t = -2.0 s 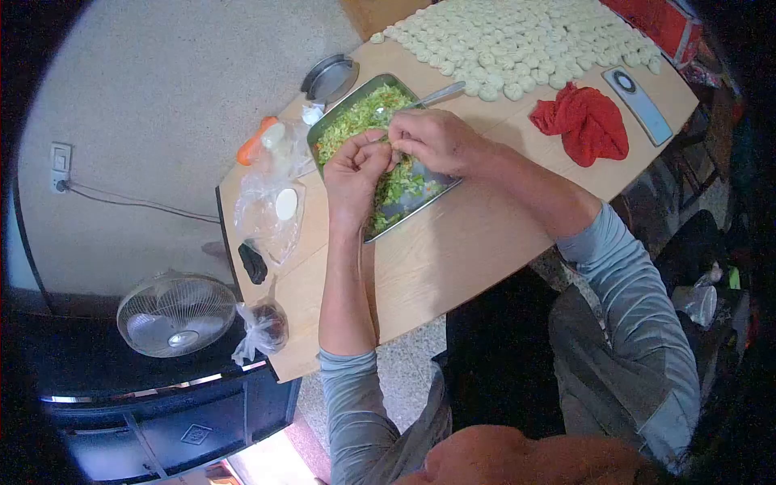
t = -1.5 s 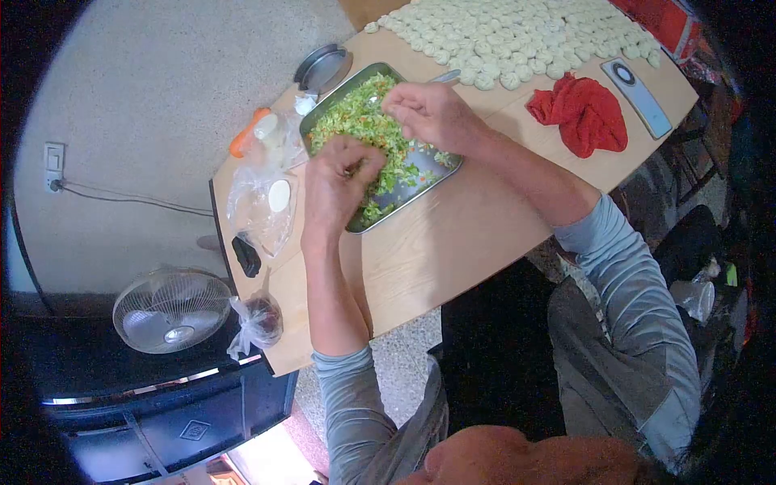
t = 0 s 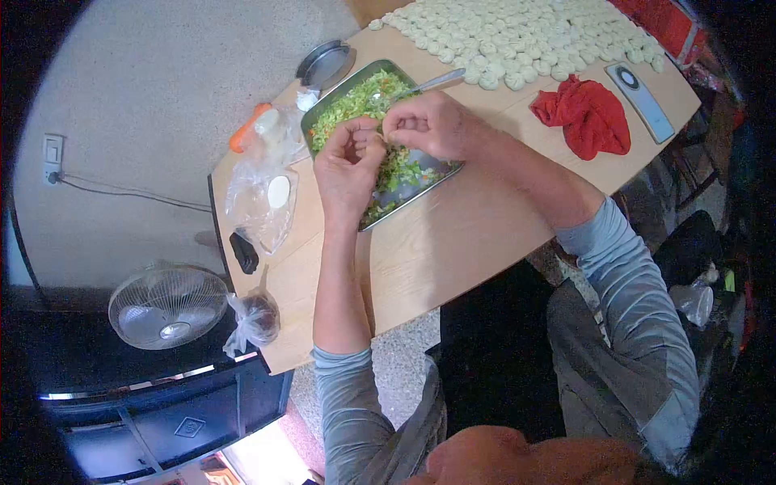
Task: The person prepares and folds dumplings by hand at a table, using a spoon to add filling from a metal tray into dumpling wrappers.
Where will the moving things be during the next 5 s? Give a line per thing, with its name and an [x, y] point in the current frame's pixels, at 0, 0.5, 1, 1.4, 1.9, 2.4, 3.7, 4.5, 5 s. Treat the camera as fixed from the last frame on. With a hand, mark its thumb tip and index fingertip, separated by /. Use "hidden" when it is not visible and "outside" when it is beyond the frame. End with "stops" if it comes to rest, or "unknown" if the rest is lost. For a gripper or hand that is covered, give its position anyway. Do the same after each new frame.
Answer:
metal spoon: [422, 87] [422, 87] [422, 87] [422, 87] [422, 87] [422, 87] [414, 125] [403, 146] [383, 103]
left hand: [377, 138]/[376, 126] [405, 151]/[407, 143] [417, 161]/[420, 146] [408, 179]/[411, 169] [386, 183]/[383, 166] [339, 151]/[339, 137] [310, 151]/[307, 134] stops
right hand: [395, 136]/[394, 132] [397, 100]/[396, 110] [404, 91]/[396, 104] [406, 88]/[398, 102] [406, 87]/[399, 100] [428, 56]/[422, 49] [401, 83]/[419, 102] [388, 113]/[405, 127] [399, 76]/[393, 91]

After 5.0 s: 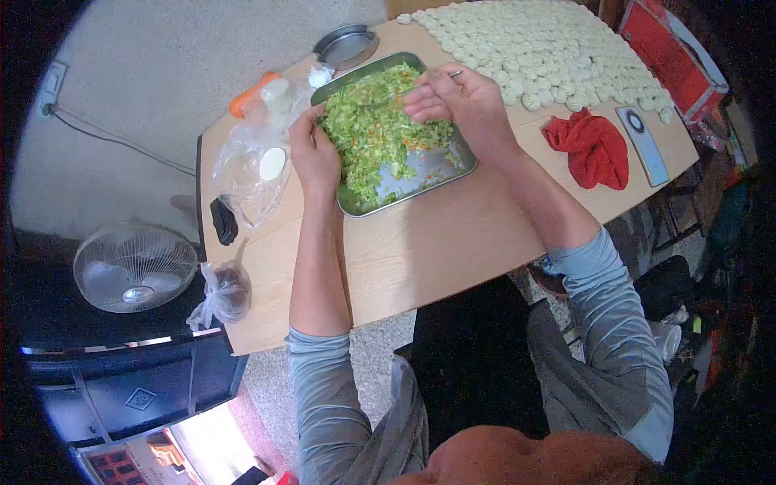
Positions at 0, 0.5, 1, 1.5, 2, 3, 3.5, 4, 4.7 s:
metal spoon: [410, 93] [423, 119] [420, 89] [409, 110] [422, 72] [430, 79] [433, 79] [412, 80] [438, 78]
left hand: [317, 127]/[320, 109] [318, 128]/[320, 110] [319, 128]/[322, 110] [322, 128]/[323, 111] [348, 133]/[345, 123] [338, 117]/[347, 107] [323, 124]/[319, 119] [341, 125]/[340, 117] [393, 129]/[385, 111]
right hand: [435, 71]/[422, 84] [427, 89]/[434, 106] [445, 75]/[433, 82] [425, 102]/[419, 107] [455, 61]/[438, 64] [463, 69]/[459, 64] [469, 67]/[469, 58] [439, 83]/[430, 74] [412, 120]/[409, 113]

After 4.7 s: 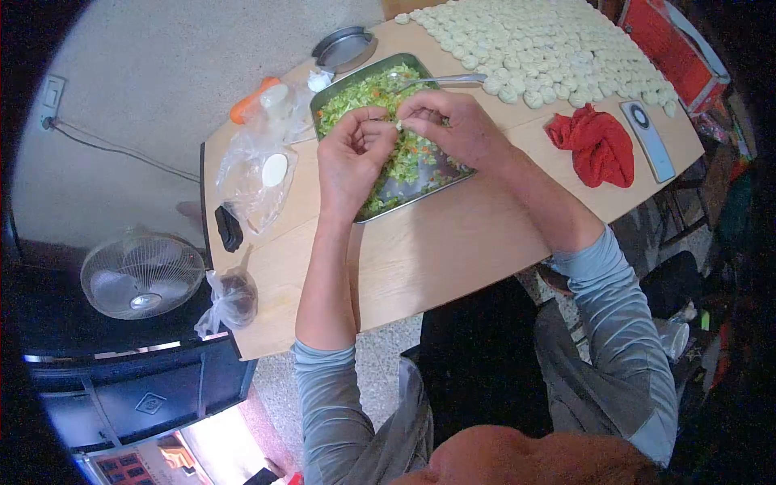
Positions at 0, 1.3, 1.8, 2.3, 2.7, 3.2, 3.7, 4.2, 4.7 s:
metal spoon: [436, 80] [436, 80] [436, 80] [430, 80] [418, 89] [435, 94] [432, 122] [426, 109] [433, 131]
left hand: [392, 133]/[384, 115] [403, 138]/[405, 137] [380, 136]/[382, 141] [321, 124]/[323, 109] [330, 126]/[330, 111] [337, 128]/[338, 116] [338, 128]/[340, 116] [340, 128]/[341, 117] [333, 128]/[337, 115]
right hand: [411, 123]/[408, 116] [414, 130]/[415, 126] [419, 113]/[426, 107] [454, 76]/[449, 83] [435, 82]/[425, 79] [441, 77]/[438, 94] [420, 100]/[434, 108] [434, 83]/[432, 96] [426, 104]/[429, 113]

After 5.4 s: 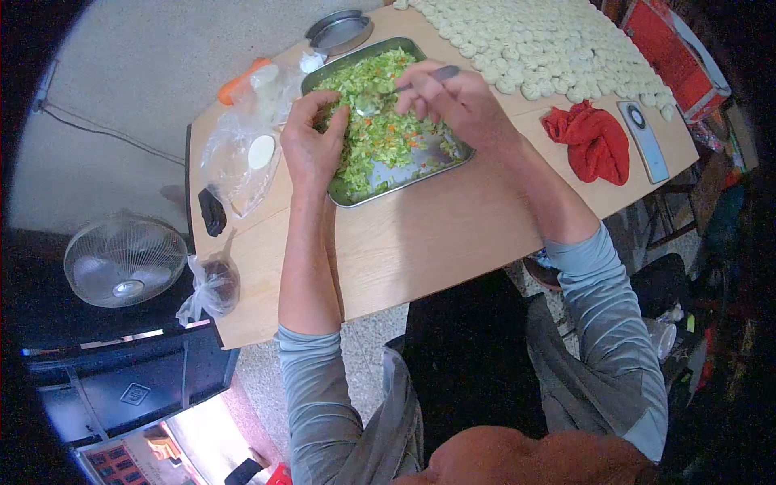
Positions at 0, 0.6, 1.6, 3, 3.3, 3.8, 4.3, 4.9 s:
metal spoon: [400, 91] [443, 87] [444, 113] [433, 79] [444, 114] [442, 110] [439, 77] [446, 94]
left hand: [342, 112]/[334, 98] [374, 139]/[351, 96] [368, 126]/[347, 98] [366, 123]/[349, 97] [351, 112]/[335, 93] [301, 102]/[293, 96] stops
right hand: [421, 80]/[420, 113] [440, 58]/[443, 78] [432, 69]/[446, 94] [435, 53]/[446, 63] [435, 66]/[452, 84] [440, 57]/[450, 80] [452, 39]/[451, 63] [455, 40]/[457, 66]

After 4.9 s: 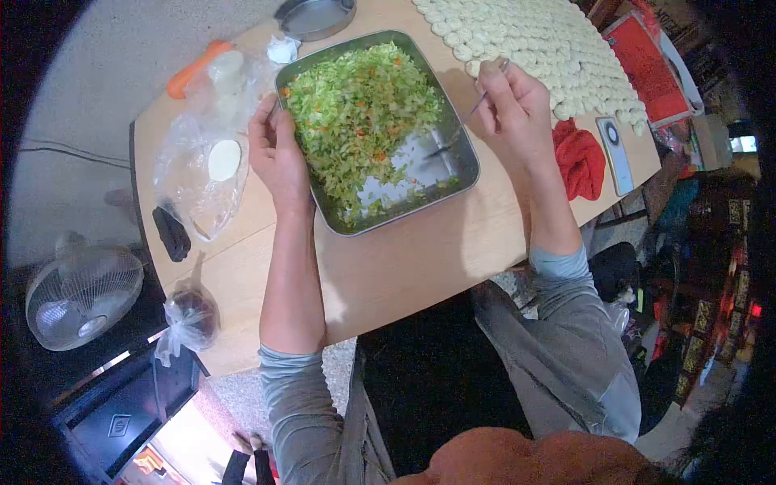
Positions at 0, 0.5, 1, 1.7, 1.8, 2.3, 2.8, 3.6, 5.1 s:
metal spoon: [464, 121] [453, 137] [412, 128] [465, 118] [467, 127] [444, 112] [440, 95] [425, 128] [399, 113]
right hand: [488, 67]/[480, 92] [422, 108]/[428, 97] [401, 87]/[412, 106] [457, 70]/[470, 96] [454, 83]/[470, 107] [459, 59]/[455, 83] [462, 55]/[453, 73] [434, 82]/[433, 100] [431, 85]/[419, 97]

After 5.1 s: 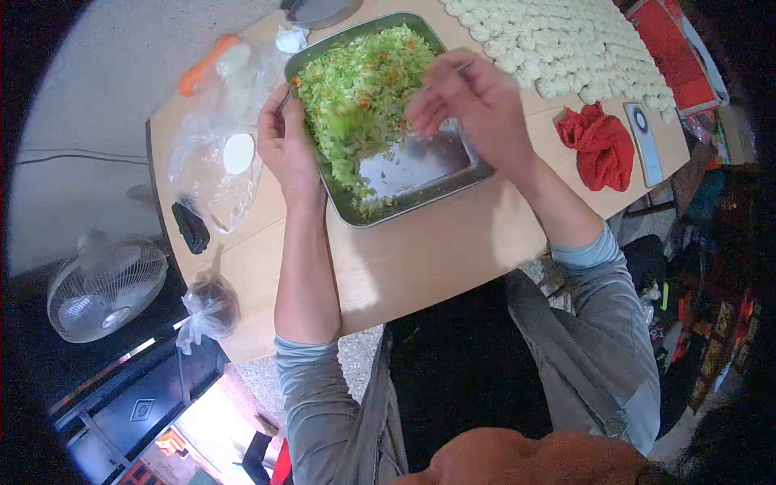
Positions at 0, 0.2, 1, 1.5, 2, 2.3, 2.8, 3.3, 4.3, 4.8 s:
metal spoon: [406, 99] [440, 90] [424, 137] [419, 152] [409, 131] [385, 169] [373, 109] [427, 44] [453, 53] [451, 53]
left hand: [295, 100]/[289, 89] [295, 100]/[289, 89] [295, 101]/[289, 89] [296, 101]/[290, 88] [296, 101]/[290, 89] [290, 101]/[290, 88] [291, 97]/[289, 86] [299, 99]/[290, 87] [301, 112]/[301, 106] [329, 126]/[322, 116]
right hand: [438, 69]/[428, 82] [458, 54]/[450, 73] [421, 94]/[427, 113] [419, 102]/[424, 122] [428, 93]/[421, 114] [397, 124]/[399, 145] [417, 76]/[393, 91] [484, 28]/[457, 34] [487, 46]/[472, 52] [498, 39]/[503, 29]

